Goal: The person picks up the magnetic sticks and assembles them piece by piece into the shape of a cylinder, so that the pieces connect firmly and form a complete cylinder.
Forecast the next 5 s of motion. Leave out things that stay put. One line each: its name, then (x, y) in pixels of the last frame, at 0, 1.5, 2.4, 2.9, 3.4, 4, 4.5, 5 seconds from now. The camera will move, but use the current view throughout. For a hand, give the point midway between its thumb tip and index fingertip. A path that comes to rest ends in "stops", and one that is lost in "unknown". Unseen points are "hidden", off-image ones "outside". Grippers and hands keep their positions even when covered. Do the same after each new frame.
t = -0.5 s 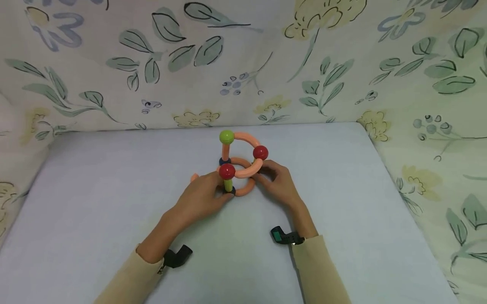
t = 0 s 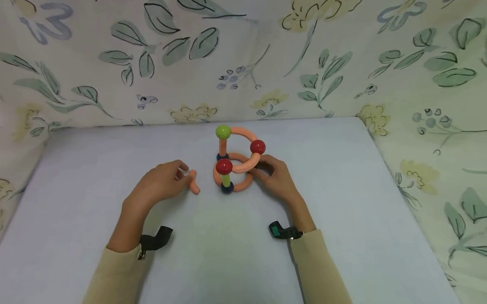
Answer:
curved orange magnetic stick: (193, 182) (202, 146) (209, 147) (213, 147) stops
left hand: (190, 175) (202, 142) (206, 144) (208, 143) (212, 142) (211, 141) (210, 140) (224, 186)

